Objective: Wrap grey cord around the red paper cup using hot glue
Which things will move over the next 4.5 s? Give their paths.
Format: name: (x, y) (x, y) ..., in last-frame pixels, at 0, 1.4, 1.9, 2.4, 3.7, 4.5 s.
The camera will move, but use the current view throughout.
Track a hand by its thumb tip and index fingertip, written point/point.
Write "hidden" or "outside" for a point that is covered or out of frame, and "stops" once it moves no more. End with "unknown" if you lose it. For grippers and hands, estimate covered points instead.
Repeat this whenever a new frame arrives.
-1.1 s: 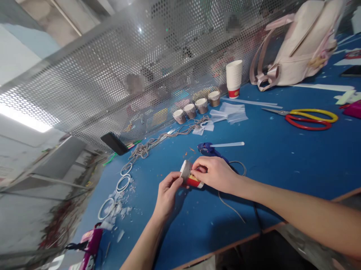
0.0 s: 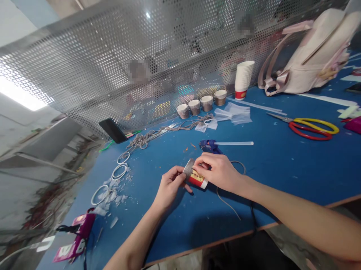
red paper cup partly wrapped in cord: (195, 175) (193, 176) (193, 177) (193, 170) (188, 168) (188, 169)

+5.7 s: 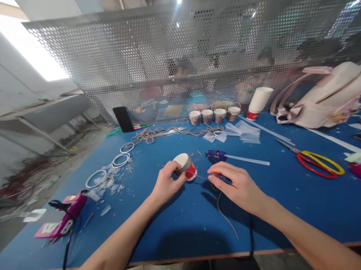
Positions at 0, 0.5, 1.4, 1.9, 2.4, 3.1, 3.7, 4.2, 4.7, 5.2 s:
red paper cup partly wrapped in cord: (186, 167) (186, 170) (187, 165) (176, 184) stops
blue hot glue gun: (217, 157) (218, 158) (222, 156) (219, 159) (219, 160) (222, 161) (224, 162) (220, 162) (222, 161) (222, 159)
length of grey cord: (218, 198) (219, 187) stops
left hand: (182, 173)/(182, 176) (174, 164)/(181, 165) (185, 170)/(189, 171) (155, 165)/(159, 167) (119, 180)/(119, 182) (115, 184)/(114, 195) (119, 181)/(117, 187) (123, 179)/(127, 175) (143, 181)/(157, 169) (175, 176)/(185, 177)
right hand: (212, 176)/(209, 178) (220, 165)/(222, 166) (217, 161)/(216, 161) (216, 163)/(216, 164) (216, 164)/(216, 165) (220, 167)/(219, 166) (220, 167)/(218, 165) (219, 167)/(219, 168) (217, 165)/(219, 170) (218, 163)/(217, 169)

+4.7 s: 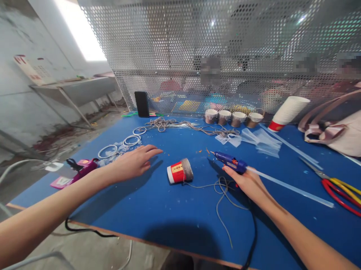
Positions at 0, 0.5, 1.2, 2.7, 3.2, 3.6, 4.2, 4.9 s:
red paper cup partly wrapped in cord: (180, 172) (180, 173) (187, 159) (180, 144) stops
blue hot glue gun: (231, 163) (232, 160) (236, 169) (243, 163) (238, 166) (238, 166) (234, 166) (225, 165)
left hand: (148, 162)/(163, 155) (179, 165)/(188, 169) (174, 159)/(184, 160) (177, 146)/(180, 144) (169, 149)/(173, 155) (162, 134)/(162, 141) (139, 135)/(141, 136) (149, 138)/(150, 136)
right hand: (224, 166)/(225, 172) (226, 164)/(223, 171) (225, 172)/(223, 174) (229, 166)/(230, 166) (224, 168)/(226, 168) (224, 168)/(226, 168) (221, 167)/(223, 170) (219, 172)/(220, 172)

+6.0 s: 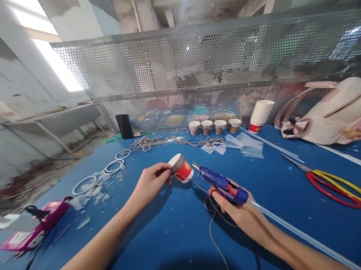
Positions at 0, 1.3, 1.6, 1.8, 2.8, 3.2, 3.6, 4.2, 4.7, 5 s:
red paper cup partly wrapped in cord: (182, 169) (207, 196) (199, 187) (195, 182) (186, 173) (189, 174) stops
blue hot glue gun: (223, 186) (229, 186) (228, 192) (224, 200) (227, 191) (218, 199) (218, 201) (217, 204) stops
length of grey cord: (212, 205) (212, 226) (211, 225) (211, 226) (208, 205) (205, 205) stops
left hand: (171, 171)/(175, 172) (202, 202)/(202, 198) (200, 193)/(197, 195) (198, 189)/(195, 190) (183, 179)/(182, 177) (186, 181)/(185, 180) stops
right hand: (214, 191)/(213, 195) (215, 188)/(218, 187) (212, 197)/(214, 199) (210, 205)/(210, 205) (212, 197)/(214, 198) (209, 204)/(215, 210) (210, 205)/(214, 210) (212, 209)/(213, 211) (212, 207)/(214, 211) (212, 207)/(216, 213)

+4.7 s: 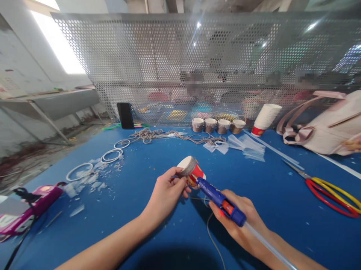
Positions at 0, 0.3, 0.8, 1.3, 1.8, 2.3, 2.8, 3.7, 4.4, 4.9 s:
red paper cup partly wrapped in cord: (192, 171) (192, 172) (191, 176) (192, 176) (192, 176) (194, 172) (192, 176) (185, 171) (182, 165) (187, 172)
blue hot glue gun: (221, 201) (220, 203) (225, 197) (228, 192) (229, 189) (219, 204) (230, 188) hidden (225, 168) (225, 168)
length of grey cord: (206, 203) (206, 202) (209, 202) (210, 200) (210, 200) (208, 216) (211, 201) (213, 204) (207, 229) (210, 224)
left hand: (188, 178)/(189, 177) (188, 179)/(189, 178) (184, 180)/(188, 177) (182, 181)/(186, 179) (181, 181)/(185, 179) (187, 181)/(189, 180) (181, 181)/(186, 177) (180, 175)/(182, 172) (181, 175)/(184, 174) (184, 180)/(190, 174)
right hand: (213, 205)/(215, 209) (213, 205)/(217, 211) (216, 199)/(224, 212) (218, 196)/(225, 210) (220, 194)/(227, 209) (212, 208)/(219, 217) (218, 193)/(232, 207) unknown

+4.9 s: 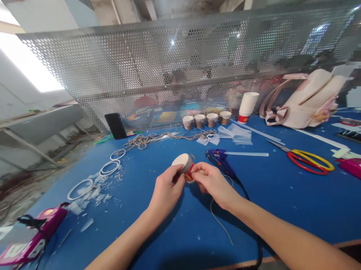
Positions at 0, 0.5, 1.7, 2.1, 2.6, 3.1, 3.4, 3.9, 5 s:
red paper cup partly wrapped in cord: (185, 167) (191, 177) (191, 178) (191, 178) stops
left hand: (183, 175)/(188, 169) (188, 179)/(192, 170) (186, 177)/(189, 174) (186, 177)/(188, 175) (184, 177)/(184, 179) (184, 170)/(182, 181) (182, 170)/(181, 182) (181, 170)/(182, 184) (186, 176)/(185, 180)
right hand: (192, 175)/(194, 175) (194, 172)/(195, 175) stops

